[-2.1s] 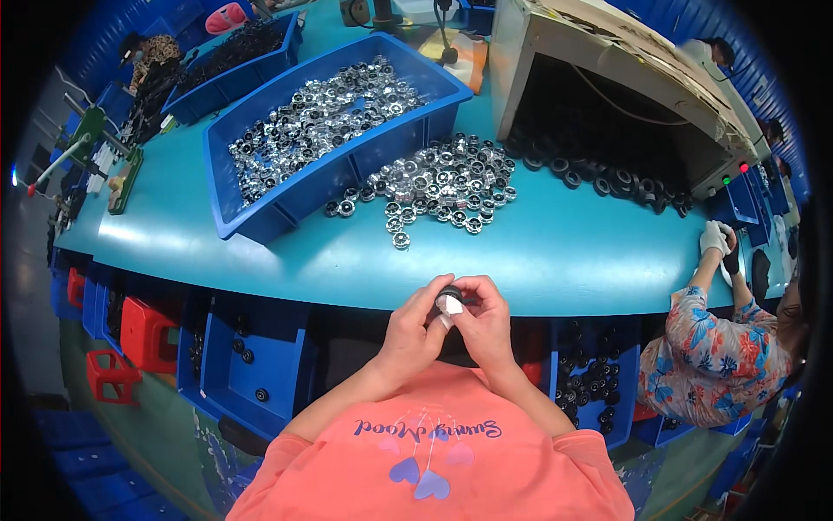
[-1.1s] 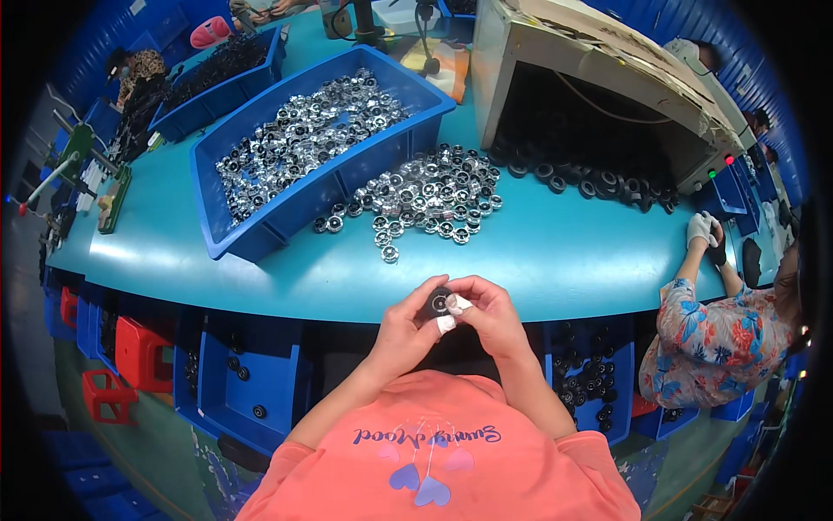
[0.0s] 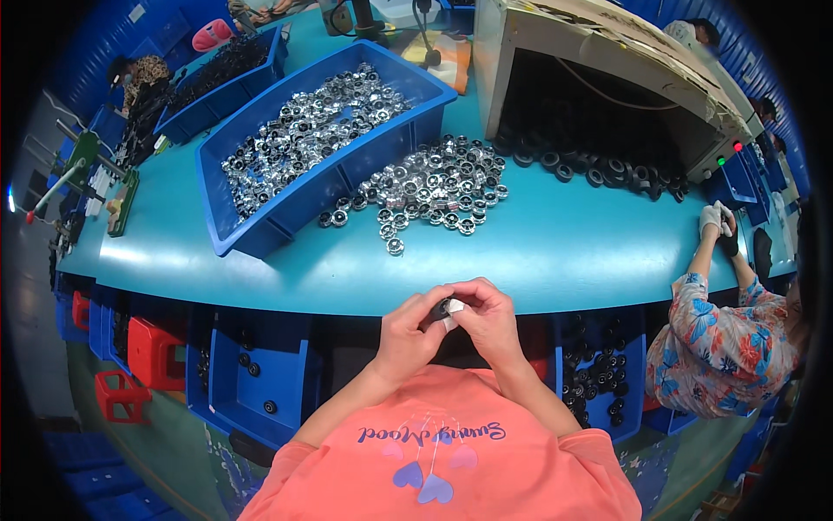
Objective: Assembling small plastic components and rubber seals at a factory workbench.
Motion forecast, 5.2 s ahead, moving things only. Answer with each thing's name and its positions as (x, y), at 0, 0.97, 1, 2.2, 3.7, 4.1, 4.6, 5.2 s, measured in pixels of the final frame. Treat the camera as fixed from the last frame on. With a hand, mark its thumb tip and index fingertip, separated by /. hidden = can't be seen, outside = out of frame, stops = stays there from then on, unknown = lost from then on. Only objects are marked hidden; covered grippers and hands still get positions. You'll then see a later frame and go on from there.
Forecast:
black toy wheel with chrome hub: (442, 309) (439, 296) (439, 296) (271, 385) stops
left hand: (445, 317)/(446, 289) (448, 317)/(439, 276) (448, 317)/(438, 276) (389, 303)/(393, 272) (391, 315)/(411, 285) (404, 319)/(424, 294) (419, 316)/(422, 290) (422, 320)/(430, 297)
right hand: (450, 308)/(446, 291) (459, 303)/(447, 282) (459, 303)/(447, 282) (473, 233)/(476, 216) (431, 328)/(435, 303) stops

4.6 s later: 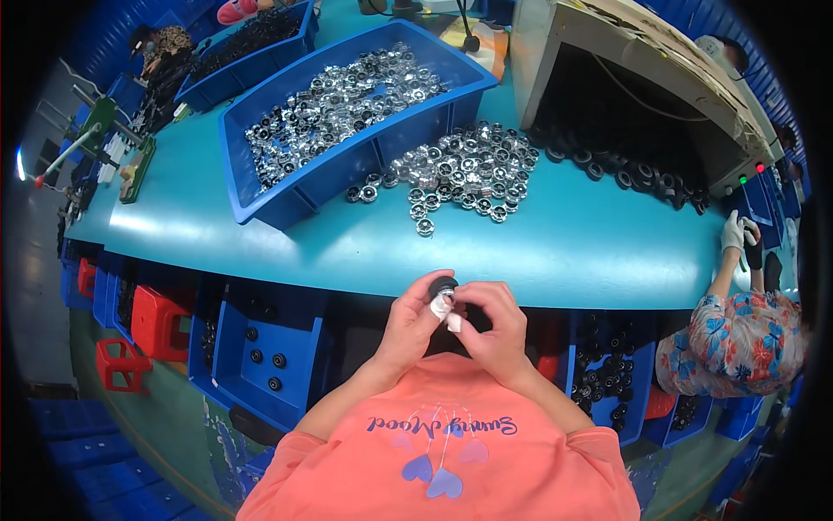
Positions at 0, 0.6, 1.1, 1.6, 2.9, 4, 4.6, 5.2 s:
black rubber tire: (442, 288) (451, 299) (445, 300) (457, 293) (471, 300) (471, 300) (478, 305) (453, 304)
chrome wheel hub: (446, 297) (450, 304) (445, 304) (457, 295) (473, 301) (471, 302) (478, 305) (453, 304)
left hand: (446, 300)/(449, 274) (450, 304)/(458, 281) (449, 303)/(451, 284) (456, 307)/(455, 269) (465, 318)/(466, 278) (466, 308)/(462, 282) (476, 325)/(470, 285) (470, 321)/(448, 286)
right hand: (456, 317)/(463, 297) (456, 316)/(461, 295) (459, 318)/(459, 291) (466, 307)/(464, 284) (468, 300)/(467, 285) (484, 300)/(477, 286) (491, 293)/(484, 285) (553, 174)/(555, 157)

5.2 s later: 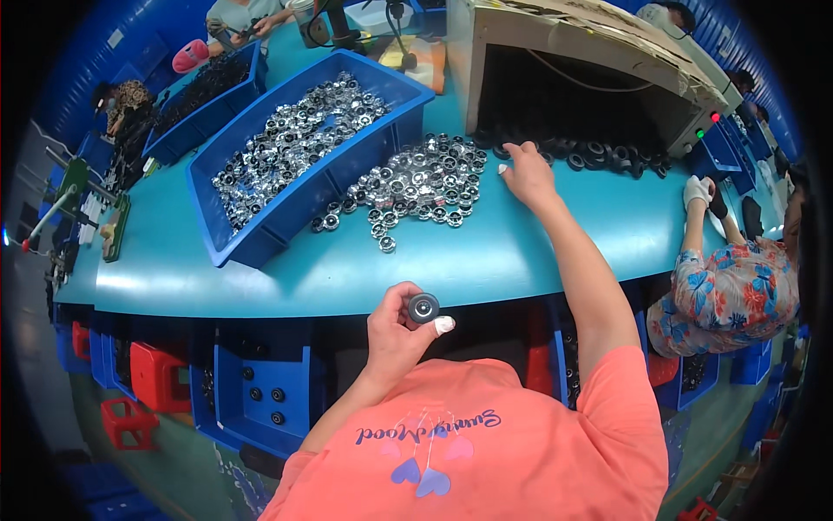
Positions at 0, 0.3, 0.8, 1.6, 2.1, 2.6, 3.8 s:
black rubber tire: (423, 309) (357, 308) hidden hidden hidden hidden (258, 401)
chrome wheel hub: (423, 309) (357, 308) hidden hidden hidden hidden (258, 401)
black rubber tire: hidden hidden (453, 258) (405, 326) (423, 331) (417, 330) (422, 301)
left hand: (445, 323)/(419, 294) (427, 311)/(408, 285) (387, 302)/(399, 284) (388, 315)/(409, 306) (416, 316)/(432, 307) (419, 312)/(430, 298) (404, 299)/(426, 282)
right hand: (505, 170)/(505, 154) (503, 178)/(507, 171) (451, 280)/(460, 269) (443, 256)/(448, 230) (443, 244)/(448, 226) (453, 256)/(456, 241) (457, 295)/(458, 266)

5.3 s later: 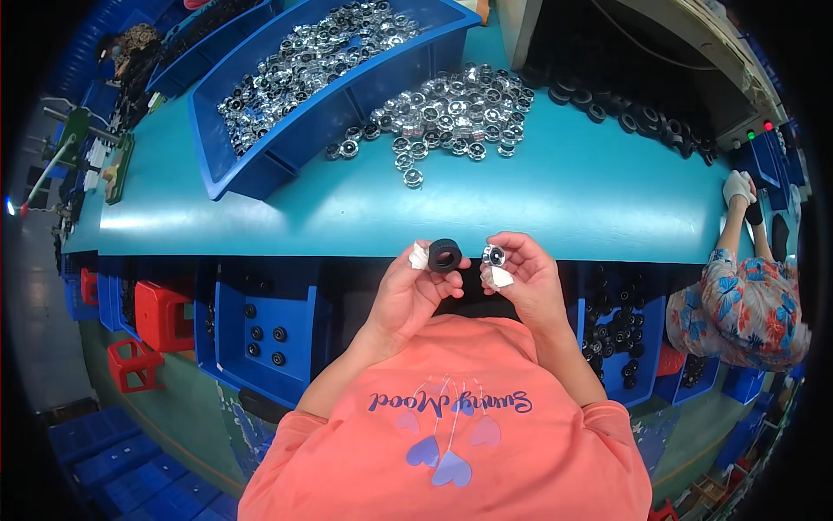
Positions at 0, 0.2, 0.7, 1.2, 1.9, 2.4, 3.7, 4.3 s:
black rubber tire: (444, 255) (442, 254) (450, 258) (462, 259) (462, 267) (459, 274) (458, 267) (461, 282)
chrome wheel hub: (495, 257) (485, 260) (481, 260) (470, 268) (460, 275) (460, 280) (459, 272) (461, 287)
left hand: (407, 246)/(440, 249) (405, 242)/(443, 251) (420, 247)/(452, 247) (451, 262)/(466, 245) (459, 274)/(472, 252) (458, 276)/(464, 257) (461, 273)/(469, 252) (456, 281)/(458, 253)
right hand: (485, 274)/(484, 242) (479, 277)/(480, 249) (476, 281)/(480, 250) (479, 281)/(477, 259) (469, 283)/(470, 263) (469, 288)/(467, 263) (475, 284)/(470, 263) (461, 294)/(464, 272)

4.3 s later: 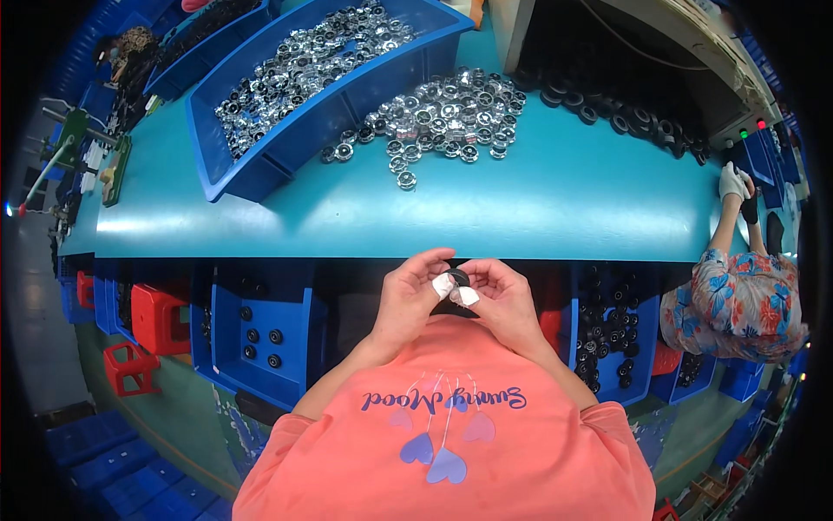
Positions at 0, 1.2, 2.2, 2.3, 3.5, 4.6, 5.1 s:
left hand: (449, 281)/(451, 254) (441, 281)/(450, 280) (464, 312)/(462, 273) (464, 313)/(462, 274) (435, 284)/(448, 264) (451, 297)/(451, 270) (463, 312)/(458, 270)
right hand: (454, 293)/(457, 272) (455, 296)/(453, 279) (465, 284)/(449, 283) (465, 284)/(449, 284) (459, 285)/(449, 280) (465, 281)/(458, 278) (468, 274)/(457, 275)

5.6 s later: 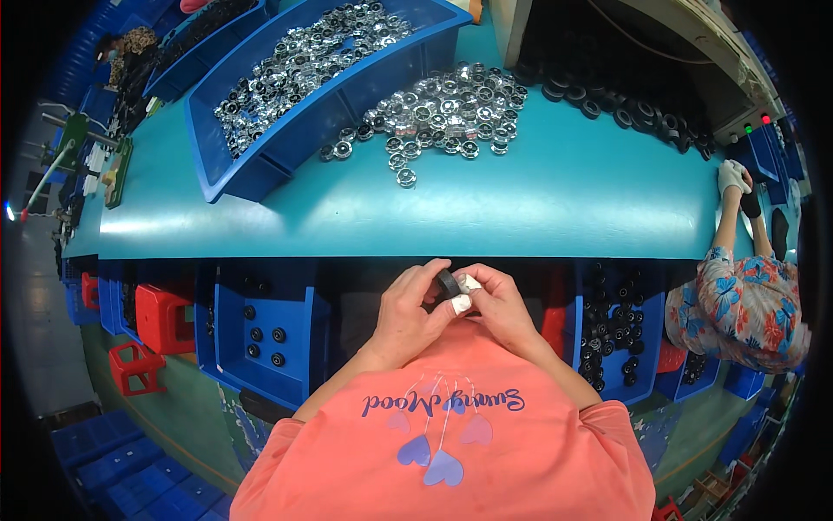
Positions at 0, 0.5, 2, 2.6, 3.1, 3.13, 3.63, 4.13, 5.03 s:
black rubber tire: (448, 284) (447, 288) (394, 285) (292, 314) (238, 329) stops
chrome wheel hub: (450, 288) (447, 288) (394, 285) (292, 314) (238, 329) stops
black rubber tire: hidden hidden hidden hidden (453, 233) (451, 234) (448, 249) (435, 251) (456, 259)
chrome wheel hub: hidden hidden hidden hidden hidden hidden (504, 139) (482, 245) (468, 267)
left hand: (462, 305)/(451, 266) (456, 306)/(444, 272) (401, 305)/(391, 266) (384, 286)/(390, 264) (440, 238)/(455, 208) (439, 238)/(456, 210) (441, 264)/(455, 223) (409, 245)/(434, 252) (453, 269)/(458, 241)
right hand: (461, 280)/(449, 285) (463, 280)/(452, 289) (490, 266)/(483, 274) (551, 95)/(562, 82) (469, 246)/(469, 228) (467, 251)/(467, 233) (507, 150)/(502, 125) (483, 258)/(477, 228) (473, 280)/(472, 254)

